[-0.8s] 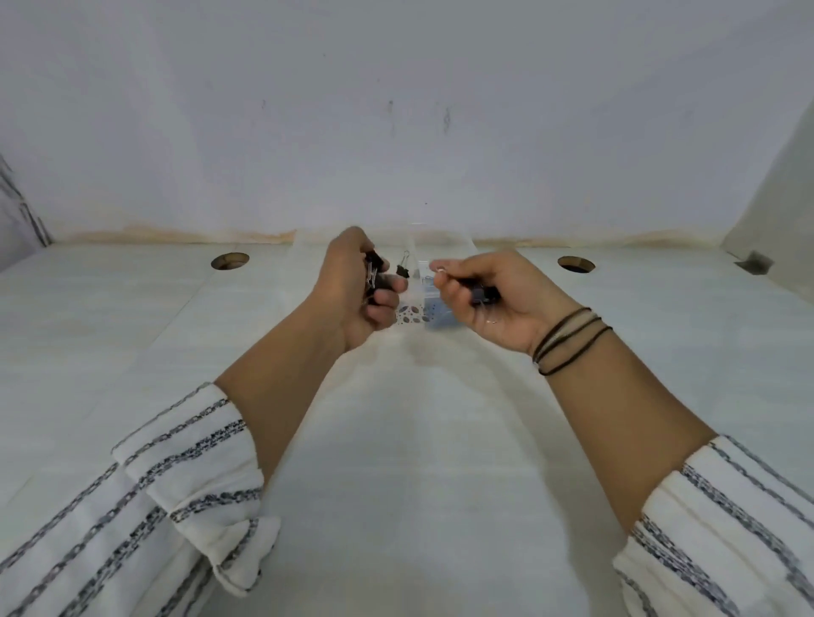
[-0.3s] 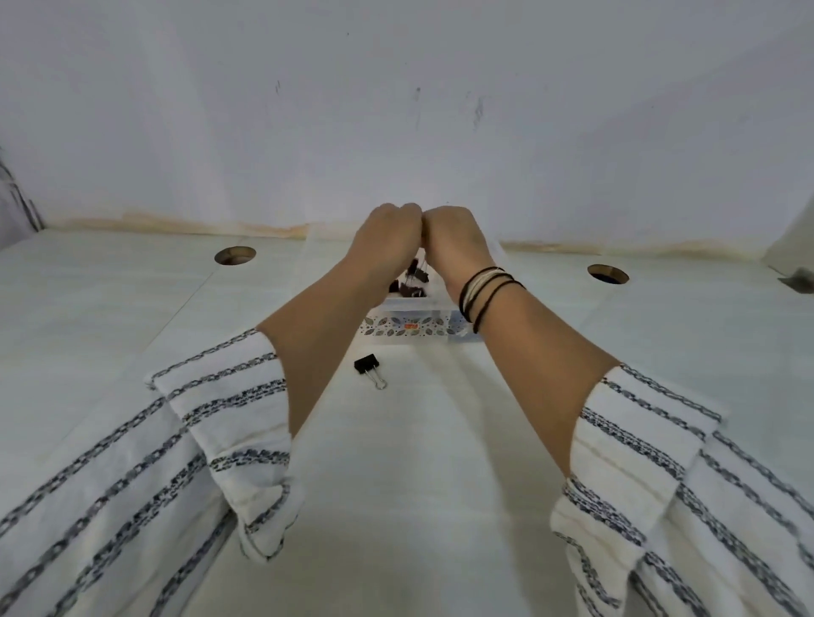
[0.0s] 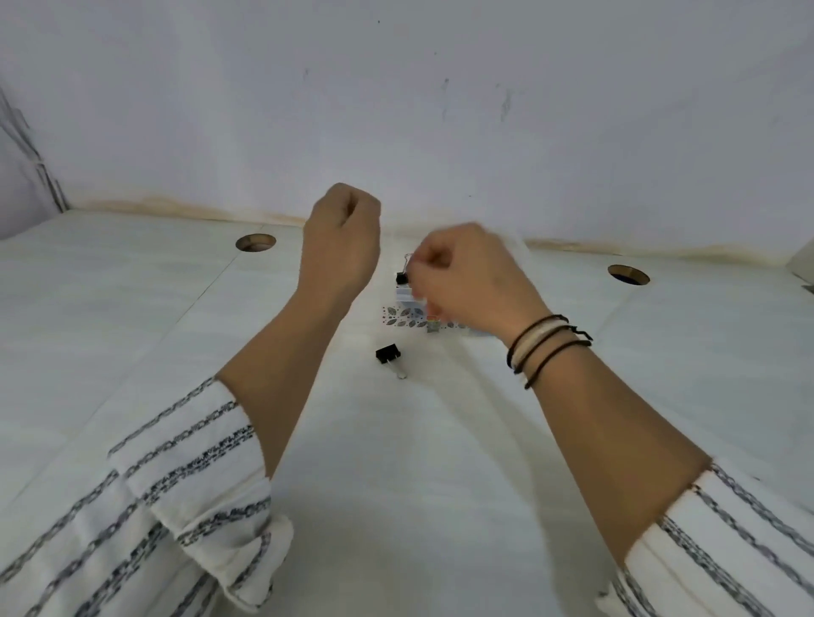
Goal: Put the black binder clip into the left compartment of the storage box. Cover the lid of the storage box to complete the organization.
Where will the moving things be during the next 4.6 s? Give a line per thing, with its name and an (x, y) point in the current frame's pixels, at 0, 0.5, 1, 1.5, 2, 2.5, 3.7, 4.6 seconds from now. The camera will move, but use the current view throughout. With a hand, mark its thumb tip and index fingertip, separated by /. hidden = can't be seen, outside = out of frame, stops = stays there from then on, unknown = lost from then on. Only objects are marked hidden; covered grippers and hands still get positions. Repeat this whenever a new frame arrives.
bunch of black binder clips: (420, 276) (420, 276) (420, 276) (420, 276) (420, 276) (420, 276) (406, 359) (414, 288)
bunch of black binder clips: (436, 274) (436, 274) (436, 274) (436, 274) (436, 274) (436, 274) (435, 364) (438, 289)
single black binder clip: (389, 356) (389, 276) hidden hidden hidden hidden hidden hidden
clear plastic storage box: (420, 290) (420, 290) (427, 285) (423, 354) (418, 445) (418, 445) (420, 434) (429, 294)
clear plastic box lid: hidden hidden hidden hidden hidden (681, 260) (417, 360) (431, 253)
left hand: (365, 206)/(372, 217) (321, 235)/(328, 232) (325, 275)/(334, 275) (268, 343)/(289, 344) (245, 366)/(225, 329) (451, 334)/(444, 307) (259, 337)/(269, 291) (315, 223)/(317, 213)
right hand: (417, 267)/(411, 282) (382, 283)/(398, 284) (524, 281)/(536, 279) (592, 361)/(612, 376) (672, 387)/(693, 377) (772, 308)/(735, 300) (582, 351)/(568, 349) (538, 238)/(539, 227)

